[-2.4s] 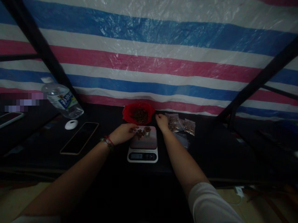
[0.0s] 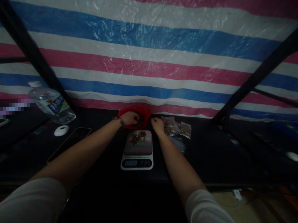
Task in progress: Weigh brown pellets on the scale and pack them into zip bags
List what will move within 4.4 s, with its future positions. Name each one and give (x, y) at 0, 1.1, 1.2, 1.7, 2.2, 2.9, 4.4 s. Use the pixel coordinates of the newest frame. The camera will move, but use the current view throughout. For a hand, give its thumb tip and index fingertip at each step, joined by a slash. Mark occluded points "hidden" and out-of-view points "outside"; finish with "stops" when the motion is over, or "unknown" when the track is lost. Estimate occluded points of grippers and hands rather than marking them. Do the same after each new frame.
clear zip bag: (178, 144) (178, 144) (178, 144) (174, 145) (170, 145) (154, 124) (129, 126)
left hand: (137, 123)/(139, 122) (136, 129)/(139, 128) (134, 124)/(137, 123) (127, 125)/(131, 119) (127, 125)/(133, 120) (125, 120)/(130, 117) (131, 127)/(132, 129)
right hand: (152, 118)/(152, 124) (152, 118)/(152, 124) (152, 119)/(152, 124) (154, 117)/(155, 121) (170, 154)/(169, 147) (160, 126)/(157, 124) (131, 130)/(129, 124)

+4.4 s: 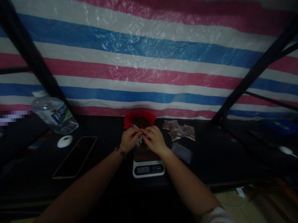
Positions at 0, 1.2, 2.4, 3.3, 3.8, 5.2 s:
left hand: (141, 132)/(141, 135) (139, 133)/(140, 133) (140, 135)/(140, 137) (142, 144)/(145, 129) (142, 138)/(140, 126) (148, 143)/(147, 129)
right hand: (142, 136)/(139, 130) (142, 135)/(139, 133) (149, 132)/(146, 132) (141, 140)/(140, 135) (153, 136)/(151, 128) (150, 136)/(148, 129)

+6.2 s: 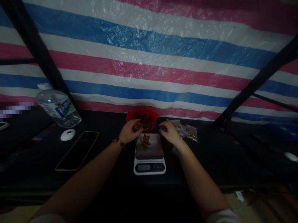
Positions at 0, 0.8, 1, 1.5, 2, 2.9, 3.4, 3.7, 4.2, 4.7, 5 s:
portion of brown pellets: (145, 141) (146, 143) (147, 144) (147, 141) (146, 130) (139, 127) (138, 128) stops
left hand: (142, 129)/(141, 120) (142, 130)/(142, 122) (143, 133)/(144, 123) (144, 135)/(146, 126) (144, 137)/(146, 127) (143, 133)/(143, 126) (143, 131)/(143, 123) (143, 132)/(144, 124) (144, 135)/(145, 126) (144, 136)/(146, 126) (142, 132)/(144, 124)
right hand: (161, 130)/(159, 126) (147, 149)/(143, 144) (149, 146)/(144, 146) (150, 141)/(146, 143) (149, 130)/(144, 130) (140, 128)/(137, 126) (150, 142)/(148, 137) (153, 145)/(149, 144) (151, 140)/(149, 140) (144, 129)/(142, 128) (138, 129)/(135, 128)

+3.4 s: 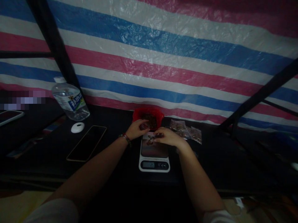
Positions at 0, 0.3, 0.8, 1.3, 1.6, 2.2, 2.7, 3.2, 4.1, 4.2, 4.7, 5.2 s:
left hand: (149, 130)/(149, 122) (149, 131)/(150, 123) (150, 133)/(151, 124) (150, 134)/(152, 125) (148, 130)/(151, 123) (147, 128)/(147, 120) (147, 127)/(147, 120) (148, 130)/(149, 122) (148, 130)/(149, 121) (148, 130)/(149, 121) (148, 130)/(150, 120) (152, 135)/(151, 120)
right hand: (156, 141)/(153, 136) (158, 144)/(154, 143) (156, 139)/(154, 139) (151, 128)/(148, 127) (145, 127)/(142, 126) (149, 139)/(149, 133) (150, 141)/(147, 142) (152, 133)/(149, 134) (151, 134)/(151, 133) (152, 137)/(151, 137) (148, 127)/(145, 125) (156, 123)/(153, 126)

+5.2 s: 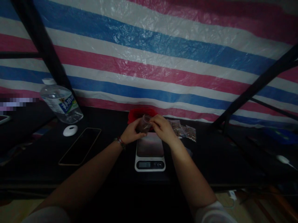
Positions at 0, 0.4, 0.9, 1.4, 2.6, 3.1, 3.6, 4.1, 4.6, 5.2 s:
clear zip bag: (145, 125) (152, 128) (152, 132) (151, 134) (149, 135) (149, 138) (151, 134) (156, 123) (172, 125) (172, 124)
portion of brown pellets: (144, 128) (152, 131) (152, 134) (152, 136) (150, 136) (149, 139) (151, 136) (156, 125) (172, 127) (172, 125)
left hand: (147, 135)/(146, 120) (150, 135)/(149, 131) (151, 136)/(151, 132) (148, 129)/(148, 129) (149, 129)/(147, 130) (150, 131)/(149, 132) (146, 127)/(146, 128) (139, 121)/(140, 119) (138, 121)/(139, 120) (138, 121)/(143, 120)
right hand: (151, 124)/(148, 126) (153, 128)/(154, 120) (156, 127)/(155, 127) (155, 128)/(155, 129) (153, 130)/(152, 130) (152, 131)/(150, 132) (157, 126)/(156, 129) (158, 125)/(160, 119) (176, 118)/(177, 117) (162, 127)/(160, 121)

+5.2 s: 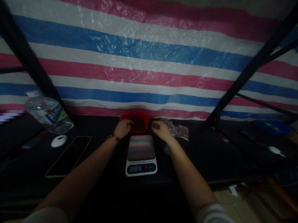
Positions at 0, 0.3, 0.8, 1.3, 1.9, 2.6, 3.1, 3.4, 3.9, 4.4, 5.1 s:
small clear measuring cup: (155, 126) (138, 124) (138, 127) (133, 126) (138, 121) (140, 123) (140, 123) (140, 123) (139, 123) (142, 123) (138, 123)
left hand: (128, 126)/(134, 124) (130, 130)/(135, 128) (124, 125)/(122, 119) (128, 127)/(131, 123) unknown
right hand: (152, 129)/(150, 123) (138, 128)/(138, 123) (139, 130)/(138, 129) (132, 130)/(131, 128) (137, 123)/(138, 118) (140, 126)/(138, 121) (146, 124)/(144, 124) (138, 126)/(137, 125) (137, 128)/(134, 124) (143, 126)/(139, 121) (137, 127)/(134, 125)

